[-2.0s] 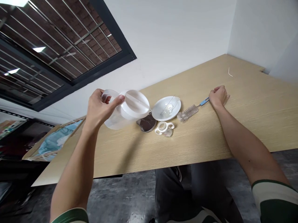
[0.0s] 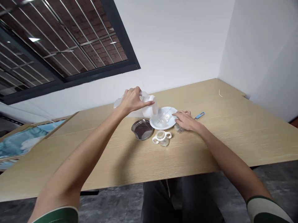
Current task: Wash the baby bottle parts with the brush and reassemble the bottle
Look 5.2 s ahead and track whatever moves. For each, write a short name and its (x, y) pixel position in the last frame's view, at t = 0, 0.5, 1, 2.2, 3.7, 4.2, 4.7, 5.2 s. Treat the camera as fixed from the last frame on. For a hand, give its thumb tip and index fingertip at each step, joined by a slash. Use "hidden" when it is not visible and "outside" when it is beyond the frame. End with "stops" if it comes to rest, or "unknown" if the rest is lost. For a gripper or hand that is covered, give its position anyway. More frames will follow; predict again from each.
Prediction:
translucent pitcher with white lid: (138, 107) (143, 107) (145, 106) (140, 106) (144, 98) (151, 109) (110, 111) (96, 133)
left hand: (154, 102)/(142, 94) (157, 102)/(147, 94) (160, 102)/(149, 93) (155, 101)/(144, 93) (161, 98)/(151, 88) (163, 104)/(153, 96) (94, 98)/(87, 112) (66, 130)/(90, 132)
right hand: (176, 119)/(172, 116) (186, 111)/(181, 110) (175, 118)/(170, 114) (174, 112)/(172, 114) (206, 102)/(207, 106) (217, 101)/(216, 106) stops

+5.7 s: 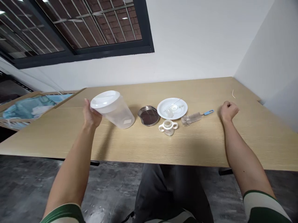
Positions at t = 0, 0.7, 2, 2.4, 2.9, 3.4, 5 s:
bottle brush with blue handle: (197, 117) (197, 117) (197, 117) (197, 117) (197, 117) (197, 117) (214, 99)
clear plastic bottle cap: (169, 113) (169, 113) (169, 113) (169, 113) (169, 113) (169, 113) (162, 103)
left hand: (85, 97)/(103, 100) (100, 106)/(112, 112) (154, 104)/(155, 112) (155, 105)/(156, 108) (155, 107)/(156, 106) (155, 107)/(156, 106) (163, 108)/(160, 100)
right hand: (227, 104)/(224, 107) (224, 103)/(220, 107) (221, 103)/(218, 108) (221, 103)/(218, 108) (221, 103)/(219, 108) (221, 103)/(219, 107) (214, 106)/(212, 106)

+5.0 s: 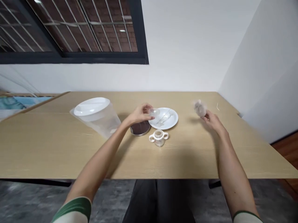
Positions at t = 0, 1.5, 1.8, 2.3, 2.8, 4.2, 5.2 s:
bottle brush with blue handle: (202, 111) (171, 104) (170, 105) (165, 111) (166, 111) (164, 112) (163, 113)
clear plastic bottle cap: (154, 113) (147, 115) stops
left hand: (154, 118)/(152, 110) (148, 120)/(140, 112) (149, 121)/(140, 112) (149, 121)/(140, 112) (150, 122)/(142, 113) (148, 119)/(145, 112) (149, 120)/(147, 115)
right hand: (202, 117)/(201, 117) (183, 117)/(183, 118) (182, 119)/(182, 116) (178, 122)/(177, 118) stops

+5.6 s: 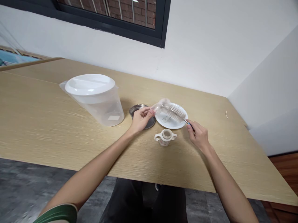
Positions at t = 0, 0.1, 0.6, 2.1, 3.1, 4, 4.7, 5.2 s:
left hand: (155, 111)/(156, 110) (153, 110)/(155, 111) (149, 108)/(153, 108) (160, 119)/(153, 108) (159, 119)/(152, 107) (154, 110)/(152, 105) stops

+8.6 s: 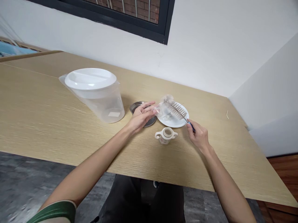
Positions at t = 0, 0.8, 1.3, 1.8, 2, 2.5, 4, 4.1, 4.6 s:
bottle brush with blue handle: (177, 110) (174, 112) (173, 112) (177, 110) (174, 112) (174, 117) (174, 120) stops
clear plastic bottle cap: (156, 109) (153, 107) (152, 106) (155, 109) (154, 109) (155, 110) (159, 116) stops
left hand: (157, 111)/(155, 103) (151, 102)/(155, 104) (149, 101)/(154, 104) (156, 111)/(152, 103) (159, 115)/(153, 103) (159, 116)/(153, 102) (165, 123)/(164, 111) (165, 121)/(163, 110) (164, 123)/(161, 108)
right hand: (188, 126)/(186, 121) (187, 126)/(185, 122) (186, 127)/(184, 122) (189, 126)/(187, 121) (188, 127)/(186, 122) (187, 130)/(185, 126) (188, 128)/(187, 124) (186, 129)/(188, 124) (189, 127)/(191, 129)

